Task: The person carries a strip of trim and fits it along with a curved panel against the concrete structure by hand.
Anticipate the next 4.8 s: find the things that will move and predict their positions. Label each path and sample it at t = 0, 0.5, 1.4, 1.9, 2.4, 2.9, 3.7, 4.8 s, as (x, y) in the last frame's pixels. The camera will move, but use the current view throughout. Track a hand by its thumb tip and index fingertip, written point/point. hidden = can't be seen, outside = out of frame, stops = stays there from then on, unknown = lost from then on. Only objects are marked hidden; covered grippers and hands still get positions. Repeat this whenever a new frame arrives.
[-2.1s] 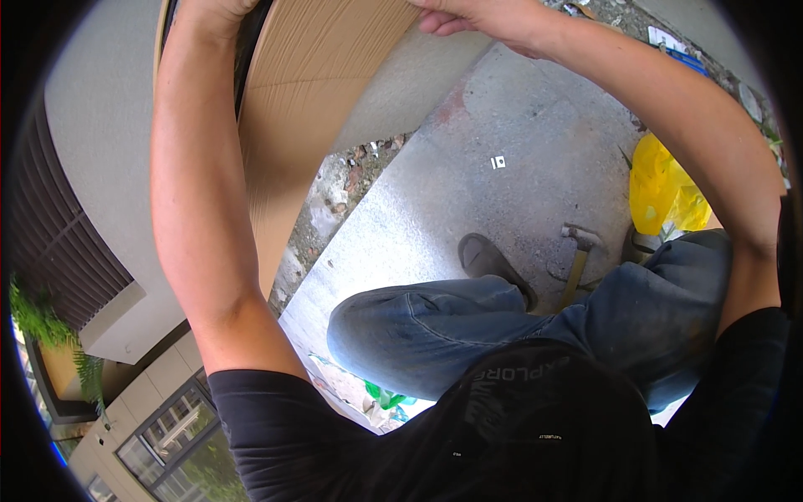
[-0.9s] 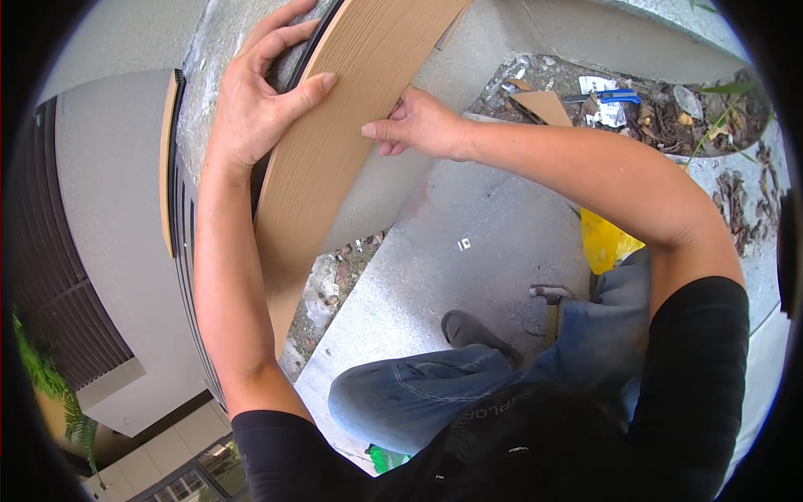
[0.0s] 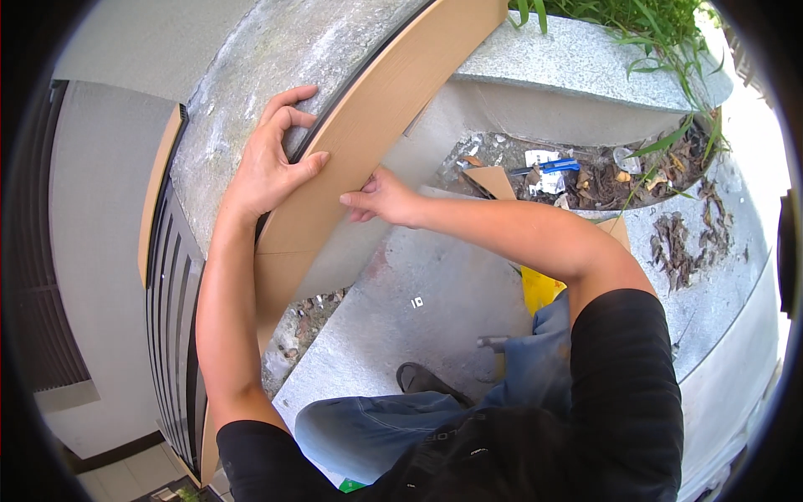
wide tan wood-grain panel: (366, 115) (370, 109) (378, 107) (382, 108) (380, 110) stops
narrow tan and black trim strip: hidden hidden (431, 104) (451, 77) (474, 61) (466, 62) (462, 65) (454, 74)
right hand: (342, 197)/(345, 179) (415, 134)/(405, 134) (421, 106)/(412, 102) (418, 104)/(413, 106) (417, 109)/(412, 116) (417, 104)/(407, 112) (433, 91)/(412, 100) (441, 81)/(425, 81)

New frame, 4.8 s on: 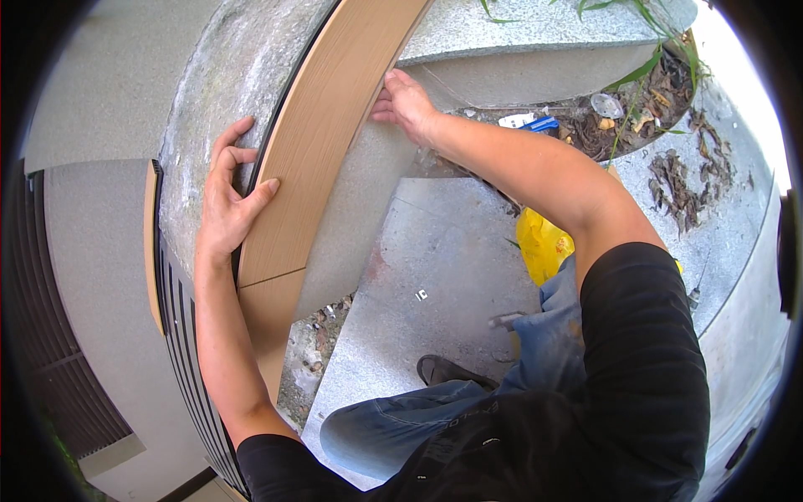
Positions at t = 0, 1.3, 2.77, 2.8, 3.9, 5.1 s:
narrow tan and black trim strip: (394, 63) (385, 75) (395, 60) (396, 60) (434, 45) (455, 76)
right hand: (386, 72)/(372, 77) (385, 73)/(368, 79) (386, 69)/(372, 76) (386, 69)/(372, 77) (417, 67)/(425, 75) (459, 109)/(462, 99)

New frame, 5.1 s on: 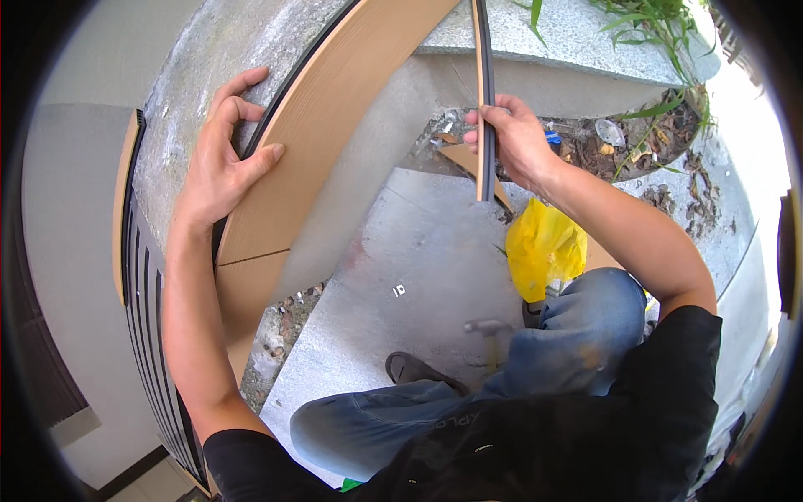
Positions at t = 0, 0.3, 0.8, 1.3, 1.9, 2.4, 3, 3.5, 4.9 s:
narrow tan and black trim strip: (484, 75) (552, 51) (539, 16) (475, 27) (453, 23) (446, 19) (441, 25) stops
right hand: (483, 109)/(484, 99) (610, 126)/(612, 103) (637, 44)/(624, 27) (572, 10)/outside (475, 13)/(466, 4) (470, 5)/outside (468, 7)/outside (432, 39)/(447, 16) (435, 31)/outside

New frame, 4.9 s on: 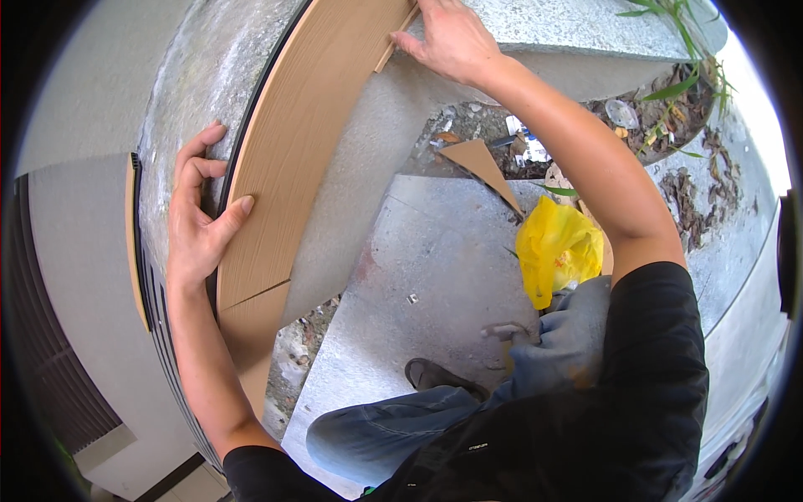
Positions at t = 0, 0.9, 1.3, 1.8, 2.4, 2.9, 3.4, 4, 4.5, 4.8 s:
wide tan wood-grain panel: (295, 132) (298, 136) (291, 150) (247, 196) (295, 134) (285, 128) (287, 134) (289, 145) (300, 142) (295, 140)
narrow tan and black trim strip: (409, 20) outside outside outside outside outside outside outside outside outside
left hand: (254, 197)/(227, 176) (255, 196)/(231, 170) (220, 276)/(199, 264) (239, 305)/(219, 301) (300, 270)/(303, 252) (300, 267)/(306, 247) (301, 264)/(308, 249) stops
right hand: (406, 30)/outside outside outside outside outside outside outside outside outside outside

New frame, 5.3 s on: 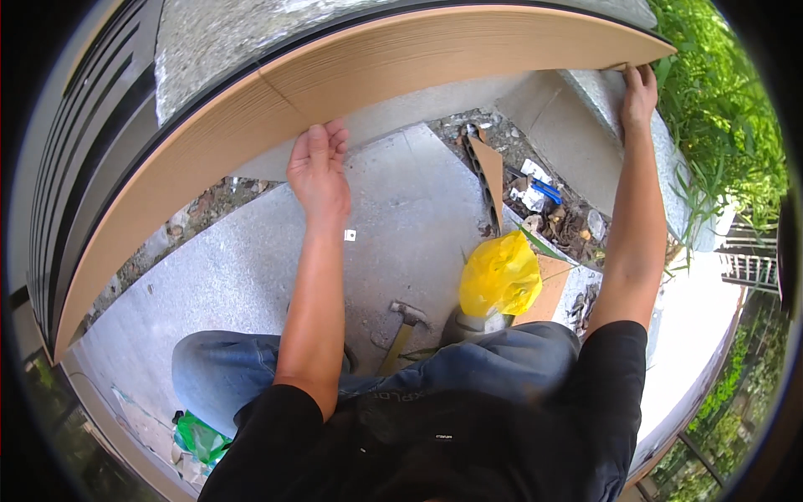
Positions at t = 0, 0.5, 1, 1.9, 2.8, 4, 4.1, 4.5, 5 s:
wide tan wood-grain panel: (470, 44) (494, 42) (500, 58) (595, 69) (458, 275) (473, 286) (487, 292) stops
narrow tan and black trim strip: (617, 68) (599, 64) (601, 67) (604, 73) (604, 73) (638, 61) (713, 89) (672, 118) (607, 127)
left hand: (314, 128)/(326, 120) (302, 123)/(315, 114) (301, 121)/(313, 113) (300, 121)/(314, 99) (336, 285)/(333, 273) (354, 224)/(337, 207) (371, 209)/(357, 188) (465, 198)/(459, 171) (497, 226)/(502, 204)
right hand: (630, 63)/(632, 58) (627, 57)/(638, 51) (624, 59)/(638, 53) (634, 69)/(645, 64) (548, 288)/(548, 294) (671, 107)/(681, 80) (722, 109)/(741, 88) (748, 111)/(738, 92) (684, 96)/(672, 84)

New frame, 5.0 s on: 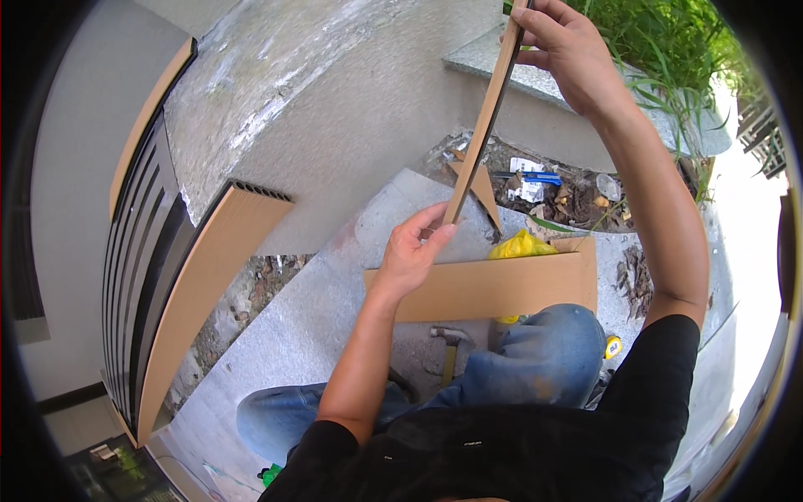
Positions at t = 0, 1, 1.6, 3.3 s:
narrow tan and black trim strip: (496, 94) (494, 124) (488, 135) (457, 151)
left hand: (450, 227)/(453, 208) (396, 206)/(392, 189) (381, 203)/(374, 191) (310, 207)/(319, 165)
right hand: (515, 14)/(507, 14) (557, 88)/(543, 83) (547, 111)/(536, 101) (496, 161)/(484, 131)

